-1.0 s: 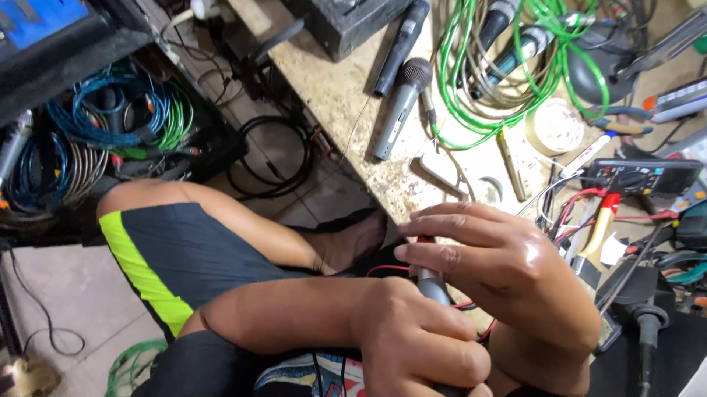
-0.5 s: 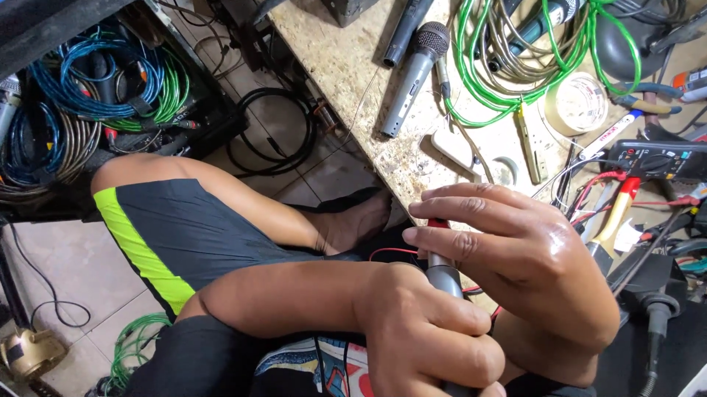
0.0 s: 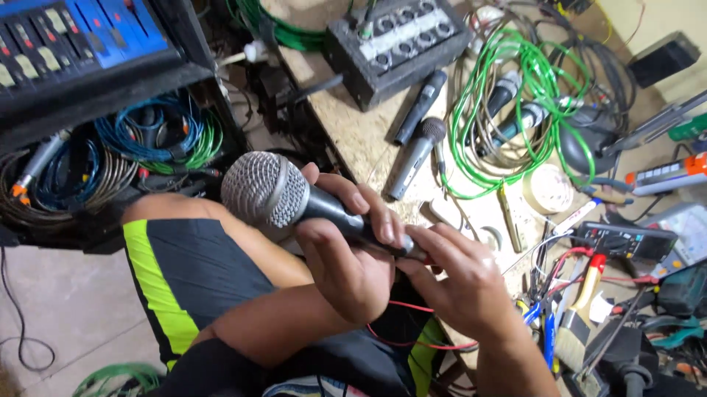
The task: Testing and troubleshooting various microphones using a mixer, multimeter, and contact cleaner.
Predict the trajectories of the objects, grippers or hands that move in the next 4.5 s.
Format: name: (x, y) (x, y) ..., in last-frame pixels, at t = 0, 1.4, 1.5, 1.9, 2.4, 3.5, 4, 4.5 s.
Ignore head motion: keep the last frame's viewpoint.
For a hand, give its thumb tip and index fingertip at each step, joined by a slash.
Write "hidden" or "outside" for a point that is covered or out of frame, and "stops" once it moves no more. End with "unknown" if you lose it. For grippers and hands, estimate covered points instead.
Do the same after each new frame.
dark microphone with silver mesh head: (320, 210) (383, 131) (376, 141) stops
red cable with silver XLR connector: (418, 251) (519, 225) (519, 224) (522, 225) (525, 225) (519, 217) stops
coiled dark green XLR cable: (282, 28) (282, 28) (282, 28) outside outside outside outside outside
left hand: (316, 227)/(311, 173) (395, 127)/(372, 127) (388, 96)/(363, 112) outside outside outside outside/(392, 2) outside/(391, 12)
right hand: (403, 262)/(407, 237) (511, 217)/(520, 213) (511, 218)/(523, 213) (517, 223)/(527, 212) (519, 228)/(528, 216) (516, 222)/(523, 211) stops

